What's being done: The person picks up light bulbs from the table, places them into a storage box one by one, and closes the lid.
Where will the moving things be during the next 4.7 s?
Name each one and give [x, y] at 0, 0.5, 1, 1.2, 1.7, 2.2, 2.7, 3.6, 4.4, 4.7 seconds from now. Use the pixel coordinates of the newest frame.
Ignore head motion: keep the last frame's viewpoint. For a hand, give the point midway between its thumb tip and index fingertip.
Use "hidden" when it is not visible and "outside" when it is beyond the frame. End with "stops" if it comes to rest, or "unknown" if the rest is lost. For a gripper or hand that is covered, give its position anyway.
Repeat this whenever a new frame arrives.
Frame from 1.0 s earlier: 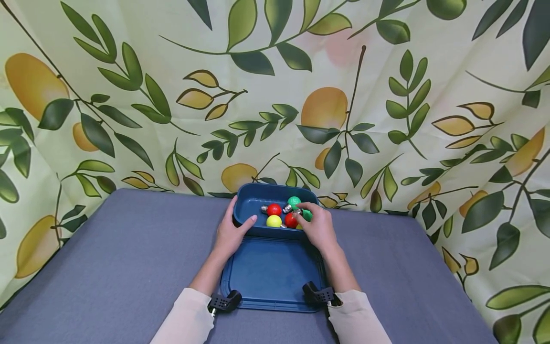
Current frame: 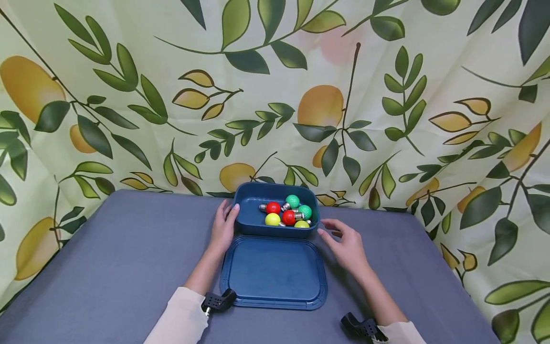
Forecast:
blue storage box lid: [273, 272] [273, 272] [273, 272] [274, 272] [274, 272] [273, 272] [274, 272] [276, 266] [283, 262] [286, 247]
left hand: [232, 203] [233, 230] [234, 260] [236, 269] [237, 273] [236, 272] [237, 272] [235, 265] [236, 259] [242, 242]
right hand: [323, 229] [328, 250] [322, 266] [320, 276] [318, 280] [320, 280] [319, 280] [325, 272] [339, 258] [344, 233]

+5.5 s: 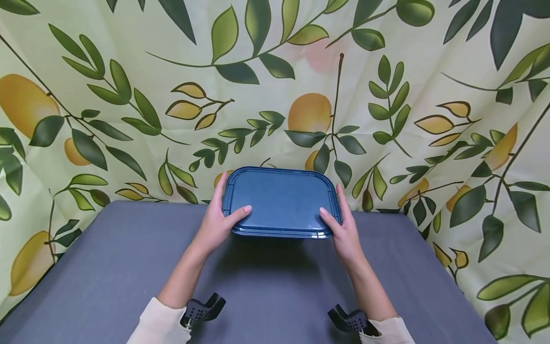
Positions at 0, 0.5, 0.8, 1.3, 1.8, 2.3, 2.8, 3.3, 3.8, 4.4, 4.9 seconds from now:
blue storage box lid: [281, 202] [276, 195] [279, 195] [279, 192] [276, 193] [275, 190] [279, 190] stops
left hand: [239, 187] [236, 183] [241, 184] [239, 183] [234, 183] [231, 183] [229, 178] [238, 183] [237, 188] [235, 188] [217, 174]
right hand: [334, 196] [328, 187] [329, 187] [324, 187] [322, 192] [339, 199] [336, 186] [335, 186] [329, 192] [330, 196] [328, 199]

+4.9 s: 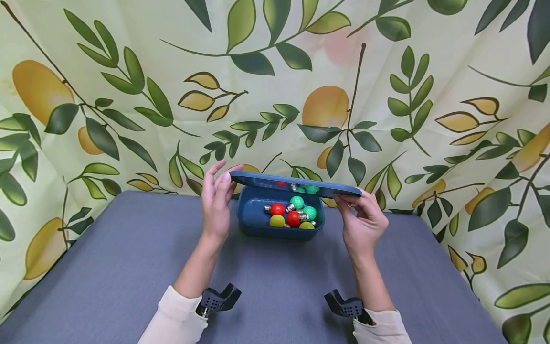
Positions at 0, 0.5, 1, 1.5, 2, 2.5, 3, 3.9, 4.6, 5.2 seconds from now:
blue storage box lid: [295, 183] [291, 190] [289, 192] [289, 191] [289, 190] [290, 186] [290, 185] [288, 198] [283, 209] [282, 208]
left hand: [229, 168] [231, 168] [227, 167] [235, 175] [236, 179] [239, 180] [250, 176] [259, 195] [256, 204] [252, 202]
right hand: [343, 197] [339, 200] [338, 201] [343, 199] [361, 187] [352, 181] [336, 185] [324, 198] [320, 208] [318, 208]

